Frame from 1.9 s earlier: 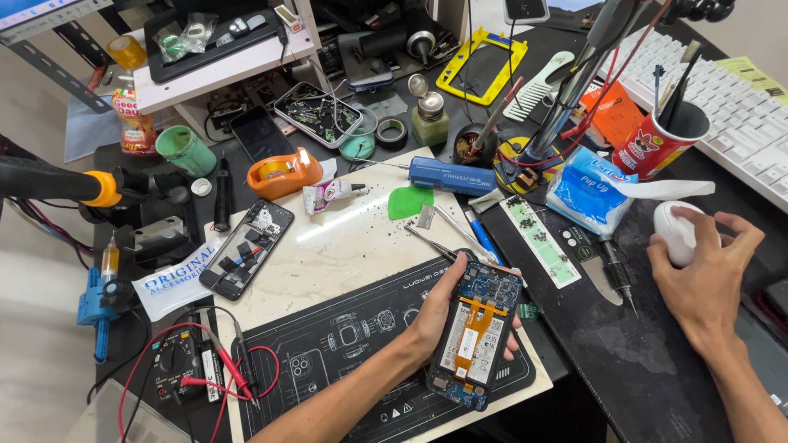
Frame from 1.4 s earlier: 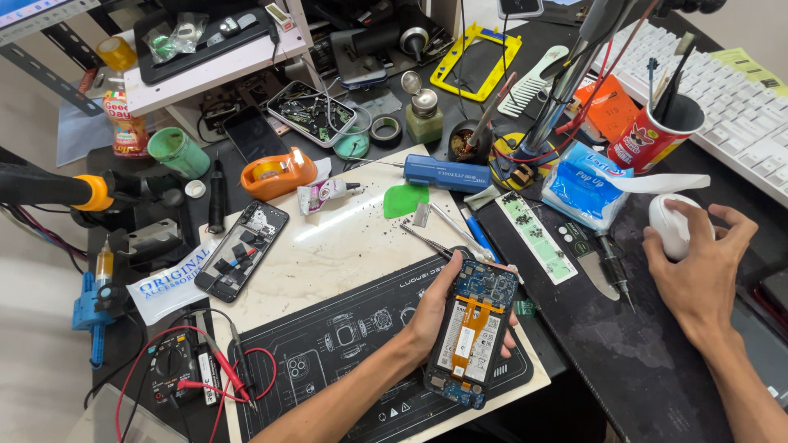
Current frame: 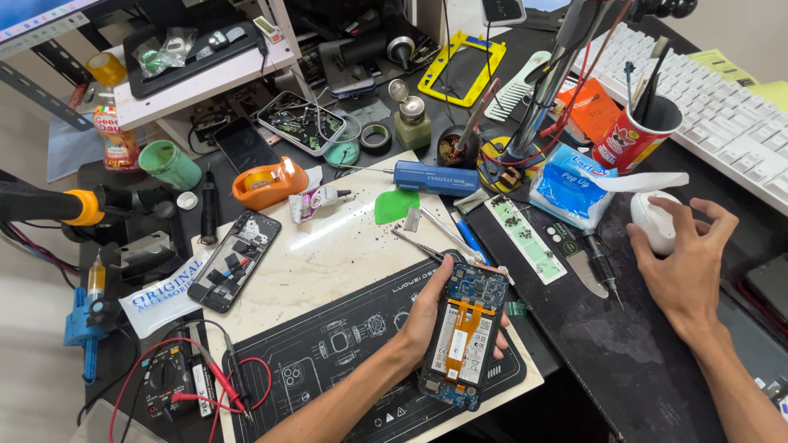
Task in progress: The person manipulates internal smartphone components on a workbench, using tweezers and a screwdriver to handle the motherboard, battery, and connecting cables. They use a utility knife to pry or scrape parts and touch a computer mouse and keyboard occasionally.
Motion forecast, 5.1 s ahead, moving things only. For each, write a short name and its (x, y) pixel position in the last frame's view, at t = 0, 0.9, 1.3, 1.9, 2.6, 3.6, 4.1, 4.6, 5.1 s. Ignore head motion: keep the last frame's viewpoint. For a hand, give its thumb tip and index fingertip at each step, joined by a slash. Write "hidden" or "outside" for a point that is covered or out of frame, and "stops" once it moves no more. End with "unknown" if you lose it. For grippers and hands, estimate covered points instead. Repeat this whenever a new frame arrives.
opened smartphone with exposed battery and orange flex cable: (464, 336) (464, 336) (464, 336) (476, 324) (566, 233) (569, 230) (572, 229) (569, 222) (573, 223)
white computer mouse: (656, 221) (659, 220) (660, 221) (660, 222) (687, 180) stops
left hand: (447, 258)/(504, 275) (448, 259)/(506, 275) (446, 258)/(505, 273) (463, 245)/(521, 267) (559, 156)/(620, 186) (565, 166)/(625, 199) (565, 162)/(627, 195) (562, 156)/(622, 187) (568, 154)/(630, 189)
right hand: (633, 232)/(658, 208) (632, 232)/(655, 206) (636, 236)/(655, 206) (632, 227)/(664, 195) (671, 92)/(670, 69) (723, 69)/(682, 63) (665, 79)/(671, 52) (615, 55)/(633, 36) (632, 58)/(653, 29)

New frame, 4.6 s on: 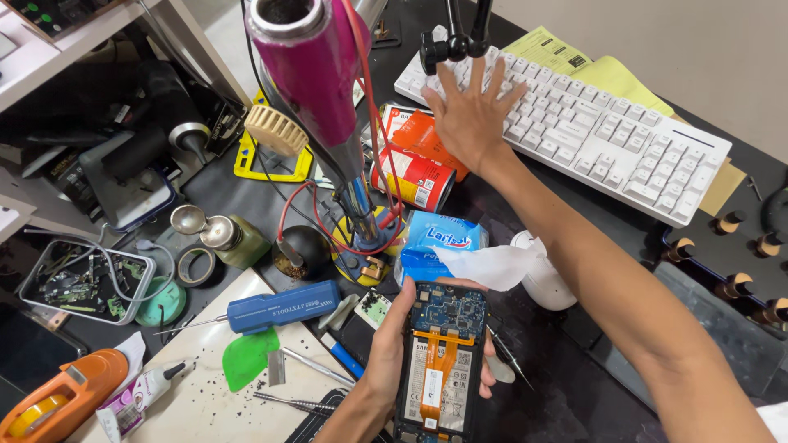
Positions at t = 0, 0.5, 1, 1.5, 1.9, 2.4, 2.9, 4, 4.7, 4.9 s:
opened smartphone with exposed battery and orange flex cable: (441, 364) (444, 370) (445, 371) (445, 368) (447, 366) (449, 368) (461, 389) outside stops
white computer mouse: (543, 273) (543, 273) (543, 273) (543, 273) (543, 273) (543, 273) (543, 273) (532, 287) stops
left hand: (407, 276)/(482, 290) (410, 279)/(490, 295) (411, 281)/(493, 295) (409, 278)/(491, 291) (410, 277)/(491, 290) (413, 277)/(491, 288) (430, 292)/(505, 309) (387, 375)/(457, 374) stops
right hand: (430, 96)/(441, 68) (448, 96)/(456, 59) (457, 103)/(476, 63) (446, 99)/(471, 62) (419, 94)/(439, 68) (420, 96)/(431, 62) (449, 99)/(477, 58) (514, 282)/(529, 240) (511, 283)/(521, 251) (513, 286)/(522, 250)

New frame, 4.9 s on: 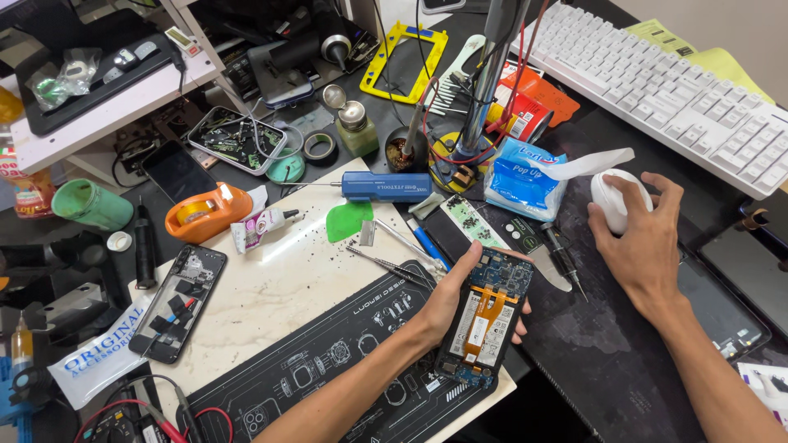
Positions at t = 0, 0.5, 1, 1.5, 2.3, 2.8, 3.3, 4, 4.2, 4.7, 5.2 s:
opened smartphone with exposed battery and orange flex cable: (485, 317) (486, 318) (485, 318) (485, 317) (478, 316) (423, 336) (413, 346) stops
left hand: (475, 241)/(530, 263) (474, 242)/(529, 261) (474, 242)/(530, 261) (473, 242)/(529, 262) (458, 237)/(520, 257) (388, 270)/(448, 269) (414, 306)/(430, 280) (416, 306)/(430, 283) (415, 305)/(428, 280) (403, 295)/(434, 294) (394, 300)/(427, 285)
right hand: (591, 212)/(610, 180) (591, 214)/(607, 182) (590, 212)/(611, 177) (597, 210)/(612, 179) (586, 205)/(613, 183) (532, 239)/(535, 229) (437, 322)/(439, 307) (437, 322)/(443, 311) (436, 319)/(442, 306) (435, 319)/(435, 303) (425, 321)/(429, 305)

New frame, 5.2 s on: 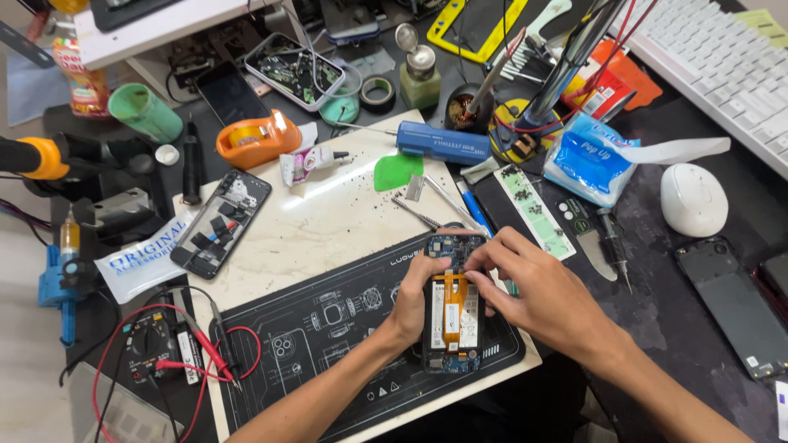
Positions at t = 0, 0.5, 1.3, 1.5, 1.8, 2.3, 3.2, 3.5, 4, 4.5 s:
left hand: (442, 257)/(474, 250) (447, 265)/(475, 257) (444, 262)/(466, 255) (444, 259)/(467, 257) (447, 258)/(472, 251) (447, 260)/(472, 244) (442, 255)/(466, 262) (439, 259)/(469, 248) (431, 246)/(470, 245) (433, 242)/(479, 239)
right hand: (472, 282)/(477, 268) (467, 284)/(476, 274) (463, 279)/(474, 271) (463, 280)/(476, 270) (464, 279)/(477, 269) (464, 281)/(478, 271) (456, 285)/(463, 272) (458, 286)/(463, 274) (456, 282)/(465, 272) (495, 246)/(496, 238)

